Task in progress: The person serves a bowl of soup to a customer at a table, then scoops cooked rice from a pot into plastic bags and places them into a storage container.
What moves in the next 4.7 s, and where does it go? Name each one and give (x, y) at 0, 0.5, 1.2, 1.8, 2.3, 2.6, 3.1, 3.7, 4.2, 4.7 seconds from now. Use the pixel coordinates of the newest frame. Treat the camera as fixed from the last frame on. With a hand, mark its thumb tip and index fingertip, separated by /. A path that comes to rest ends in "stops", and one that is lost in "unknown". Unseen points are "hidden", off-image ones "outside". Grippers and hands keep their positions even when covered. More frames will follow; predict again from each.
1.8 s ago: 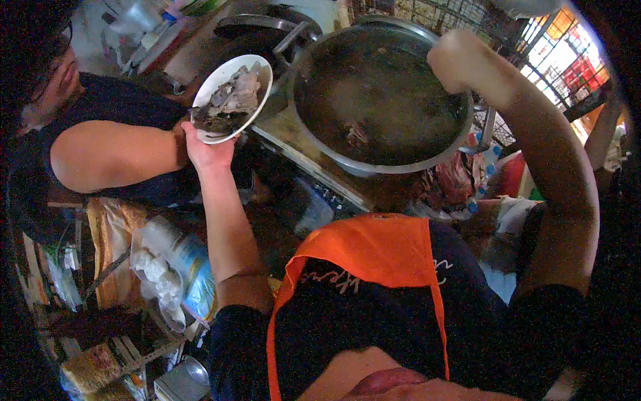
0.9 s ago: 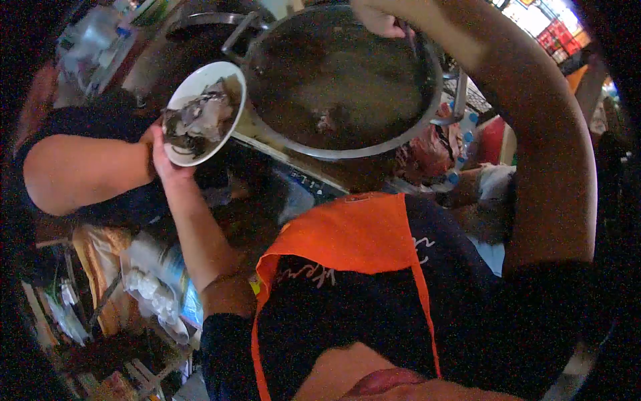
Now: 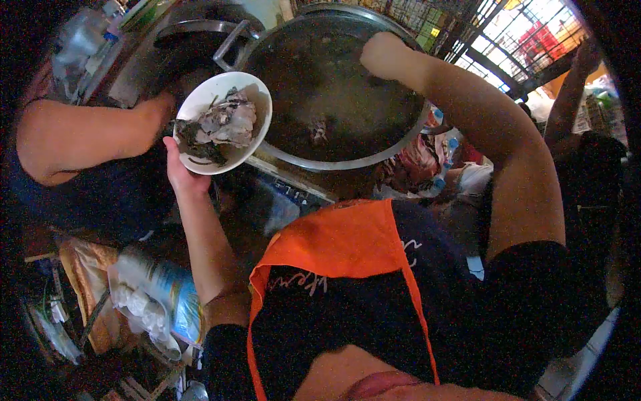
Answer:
metal ladle: (398, 65) (389, 64) (370, 49) (370, 61) (369, 69) (371, 68) (353, 54) (409, 65) (390, 68) (396, 74)
right hand: (375, 64)/(375, 62) (414, 63)/(408, 57) (430, 51)/(441, 53) (404, 61)/(406, 59) (410, 63)/(407, 56) (414, 60)/(411, 55) (406, 54)/(410, 51) (435, 66)/(439, 63) (439, 60)/(438, 53) (421, 71)/(416, 66)

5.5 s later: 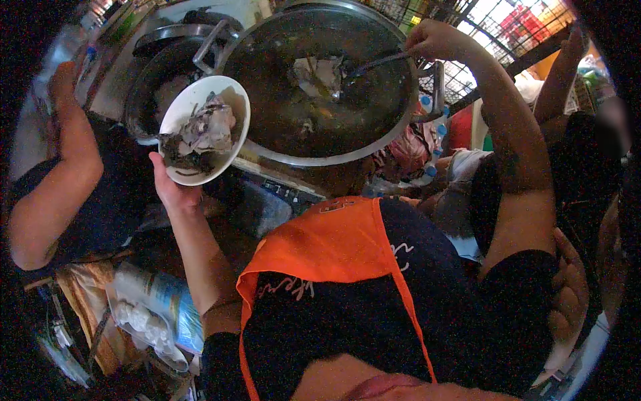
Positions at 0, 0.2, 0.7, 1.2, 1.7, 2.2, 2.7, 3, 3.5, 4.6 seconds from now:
white soup bowl: (204, 130) (205, 130) (205, 130) (223, 116) (254, 93) (248, 92) (244, 100) (240, 104) (216, 122) (237, 99)
metal ladle: (363, 68) (361, 71) (350, 45) (323, 27) (282, 11) outside (280, 58) (269, 2) (341, 111) (343, 19)
right hand: (410, 53)/(410, 54) (409, 55)/(409, 55) (412, 30)/(413, 31) outside (394, 1)/outside (443, 37)/(435, 16) (396, 91)/(374, 62) (448, 32)/(450, 25) (397, 86)/(395, 76) outside

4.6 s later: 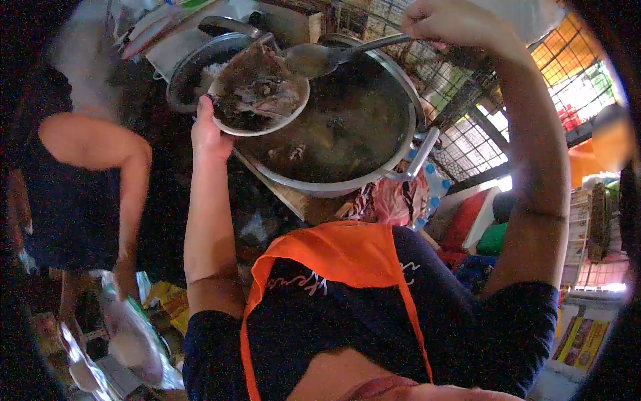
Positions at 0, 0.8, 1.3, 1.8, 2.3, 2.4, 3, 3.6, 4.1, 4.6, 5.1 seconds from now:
white soup bowl: (259, 94) (235, 103) (232, 109) (235, 108) (235, 99) stops
metal ladle: (340, 55) (353, 81) (358, 90) (315, 68) (307, 32) (340, 58) (382, 118) (369, 120) (375, 94) (351, 120) (340, 111)
left hand: (205, 97)/(221, 90) (187, 117)/(202, 106) (184, 121)/(201, 110) (187, 116)/(200, 106) (190, 99)/(211, 91) (190, 98)/(212, 92) (191, 102)/(209, 98) (188, 106)/(208, 97) (189, 104)/(207, 99) (191, 99)/(209, 95) (196, 97)/(214, 94)
right hand: (416, 35)/(422, 43) (396, 106)/(393, 95) (397, 90)/(395, 88) (370, 50)/(370, 47) (352, 36)/(360, 29) (374, 75)/(382, 69) (424, 129)/(422, 123) (425, 118)/(421, 116) (417, 104)/(419, 99) (378, 125)/(381, 123) (390, 119)/(392, 117)

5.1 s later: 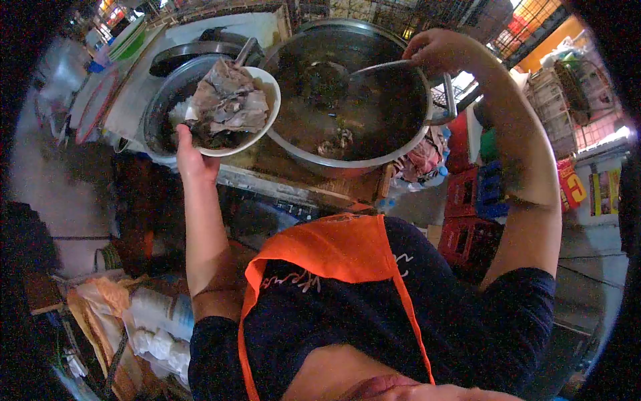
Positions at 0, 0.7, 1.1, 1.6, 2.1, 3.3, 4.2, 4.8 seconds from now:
white soup bowl: (232, 111) (247, 99) (240, 99) (230, 107) (226, 110) (260, 94) (246, 107) (241, 106)
metal ladle: (356, 73) (273, 46) (319, 28) (358, 86) (344, 88) (263, 10) (332, 43) (352, 56)
left hand: (181, 126)/(198, 116) (194, 111)/(211, 104) (190, 109)/(206, 102) (180, 120)/(194, 114) (177, 124)/(193, 114) (209, 101)/(224, 95) (194, 118)/(211, 110) (191, 120)/(207, 112)
right hand: (411, 64)/(408, 63) (345, 15)/(351, 8) (403, 20)/(400, 13) (384, 80)/(378, 75) (397, 68)/(392, 64) outside (389, 64)/(388, 62) (403, 42)/(401, 38)

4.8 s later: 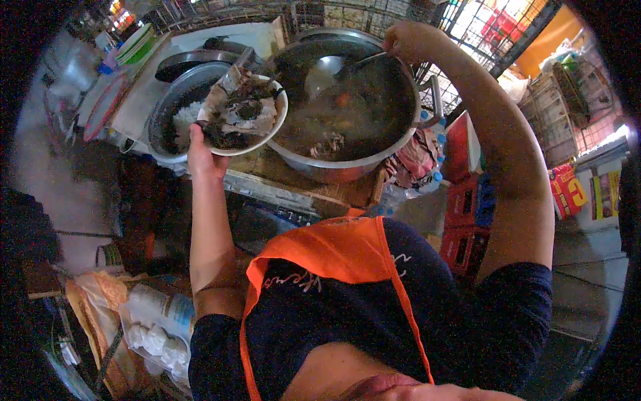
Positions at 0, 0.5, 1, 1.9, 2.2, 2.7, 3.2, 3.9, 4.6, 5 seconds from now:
white soup bowl: (241, 114) (240, 116) (241, 117) (254, 109) (253, 109) (249, 100) (261, 95) (196, 108) (150, 167) (147, 160)
metal ladle: (347, 68) (358, 70) (365, 96) (308, 55) (304, 22) (311, 45) (341, 24) (281, 19) hidden hidden
left hand: (193, 126)/(209, 118) (190, 127)/(207, 118) (192, 127)/(209, 117) (201, 118)/(219, 110) (203, 118)/(220, 111) (200, 115)/(216, 105) (212, 110)/(228, 97) (149, 120)/(166, 112) (115, 180)/(128, 170) (111, 169)/(127, 161)
right hand: (394, 54)/(393, 50) (396, 74)/(398, 73) (396, 89)/(393, 85) (374, 23)/(369, 24) (373, 14)/(367, 9) (403, 51)/(390, 40) (424, 55)/(414, 47) (325, 19)/(324, 15) (210, 171)/(217, 167) (243, 132)/(244, 132)

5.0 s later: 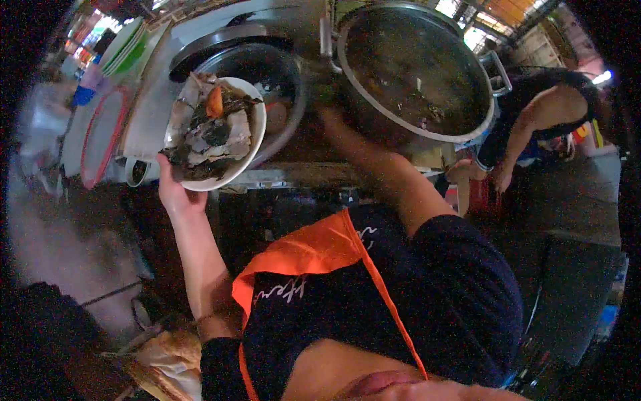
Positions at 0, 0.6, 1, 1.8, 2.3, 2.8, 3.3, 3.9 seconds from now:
white soup bowl: (214, 133) (212, 115) (227, 100) (248, 79) (245, 68) (266, 54) (279, 48) (284, 44)
green plastic cup: (324, 93) (330, 132) (382, 38) (330, 41) (296, 14) (283, 10) outside outside
left hand: (158, 155)/(178, 143) (154, 134)/(176, 122) (166, 114)/(190, 106) (199, 93)/(215, 86) (198, 83)/(211, 75) (219, 62)/(236, 55) (233, 57)/(245, 49) (238, 50)/(252, 45)
right hand: (309, 100)/(307, 100) (349, 149)/(348, 155) (407, 51)/(407, 56) (337, 46)/(341, 46) (318, 17)/(322, 20) (301, 1)/(310, 5) outside outside

